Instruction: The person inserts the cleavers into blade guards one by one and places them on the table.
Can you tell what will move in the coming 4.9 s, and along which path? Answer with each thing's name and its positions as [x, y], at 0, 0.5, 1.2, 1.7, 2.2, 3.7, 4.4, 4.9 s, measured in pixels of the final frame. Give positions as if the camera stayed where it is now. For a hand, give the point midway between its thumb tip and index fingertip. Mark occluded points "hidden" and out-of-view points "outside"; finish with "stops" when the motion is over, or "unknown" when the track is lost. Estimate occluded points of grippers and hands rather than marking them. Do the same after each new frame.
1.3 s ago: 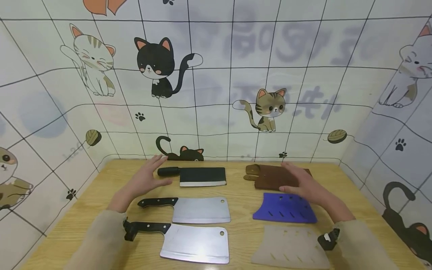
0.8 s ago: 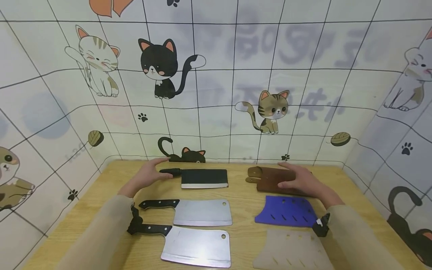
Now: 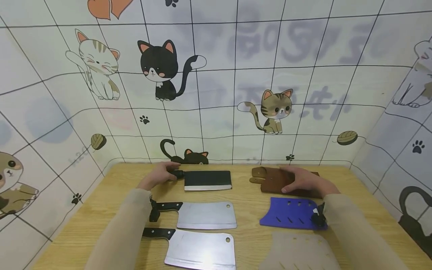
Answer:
black-bladed cleaver: [199, 179] [199, 179] [197, 179] [197, 177] [205, 178] [218, 183] [220, 181] [223, 175]
brown leather blade guard: [277, 180] [278, 181] [278, 181] [275, 180] [270, 183] [262, 185] [254, 184] [250, 180]
left hand: [181, 172] [183, 175] [180, 176] [178, 175] [185, 174] [202, 178] [209, 176] [216, 173]
right hand: [284, 180] [285, 183] [286, 183] [283, 182] [275, 184] [266, 186] [256, 185] [253, 180]

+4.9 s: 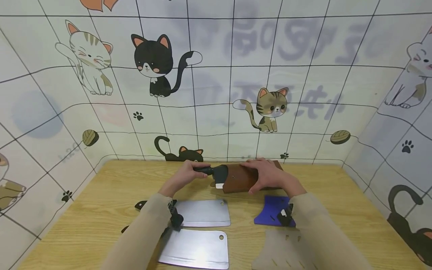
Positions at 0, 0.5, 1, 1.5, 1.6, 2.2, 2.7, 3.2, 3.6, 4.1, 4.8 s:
blue plastic blade guard: [275, 211] [275, 211] [275, 211] [275, 211] [275, 211] [275, 211] [275, 211] [275, 211] [285, 222] stops
left hand: [211, 171] [214, 170] [218, 169] [218, 171] [218, 172] [199, 166] [171, 183] [161, 197] [162, 202] [162, 205] [160, 202]

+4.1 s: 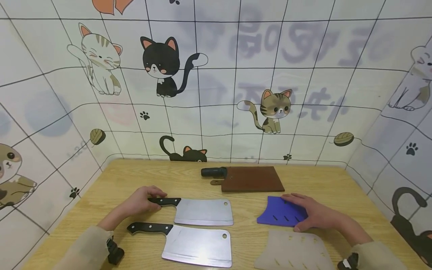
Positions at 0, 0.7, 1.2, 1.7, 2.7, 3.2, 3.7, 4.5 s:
steel cleaver with black handle: [193, 210] [192, 208] [196, 205] [206, 192] [209, 188] [211, 188] [214, 185] [209, 204]
blue plastic blade guard: [288, 211] [290, 213] [290, 212] [282, 210] [275, 209] [276, 207] [276, 199] [275, 209]
left hand: [167, 203] [164, 201] [167, 197] [177, 189] [179, 186] [181, 188] [182, 189] [179, 195]
right hand: [290, 213] [291, 214] [289, 210] [281, 208] [272, 208] [272, 208] [272, 201] [272, 212]

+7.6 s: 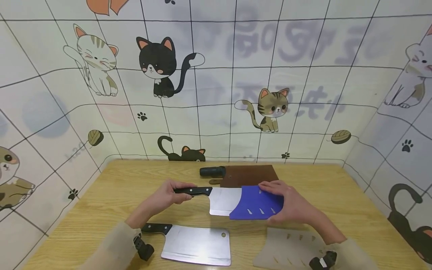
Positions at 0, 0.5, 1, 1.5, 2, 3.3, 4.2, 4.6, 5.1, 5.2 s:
steel cleaver with black handle: [220, 200] [219, 202] [224, 201] [224, 198] [229, 195] [230, 200] [231, 202] stops
blue plastic blade guard: [261, 202] [261, 207] [260, 203] [259, 201] [259, 201] [256, 204] [258, 209] [260, 215] stops
left hand: [196, 193] [195, 198] [202, 197] [202, 194] [210, 194] [213, 203] [206, 199] [189, 199] [168, 208] [164, 214]
right hand: [264, 204] [264, 207] [264, 205] [263, 204] [261, 201] [260, 208] [260, 211] [271, 211] [298, 229] [301, 236]

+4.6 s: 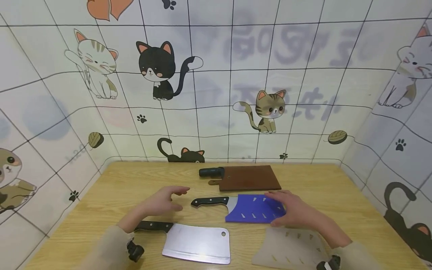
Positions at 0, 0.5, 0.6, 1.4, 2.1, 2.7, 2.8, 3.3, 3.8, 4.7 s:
steel cleaver with black handle: [186, 240] [186, 240] [186, 240] [185, 242] [194, 229] [202, 202] [202, 202] [204, 201] [210, 190] [207, 219]
translucent white blade guard: [290, 248] [290, 248] [290, 248] [291, 249] [288, 240] [271, 219] [269, 219] [269, 218] [264, 200] [268, 220]
left hand: [189, 199] [168, 208] [164, 214] [156, 231] [161, 219] [169, 203] [170, 202] [172, 203] [180, 199] [176, 212]
right hand: [269, 210] [296, 228] [299, 235] [300, 249] [301, 239] [285, 221] [284, 220] [282, 220] [276, 204] [277, 219]

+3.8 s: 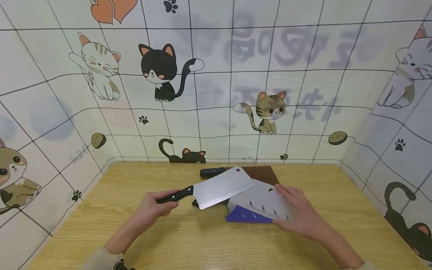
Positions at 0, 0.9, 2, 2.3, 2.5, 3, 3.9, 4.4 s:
steel cleaver with black handle: [211, 190] [207, 219] [215, 219] [216, 222] [220, 215] [221, 220] [227, 215] [231, 226]
translucent white blade guard: [265, 200] [268, 220] [263, 220] [261, 226] [257, 219] [257, 225] [253, 223] [259, 234]
left hand: [181, 198] [177, 212] [187, 213] [190, 214] [195, 211] [197, 215] [211, 215] [212, 227]
right hand: [277, 204] [277, 219] [273, 220] [271, 225] [269, 220] [269, 225] [264, 223] [268, 234]

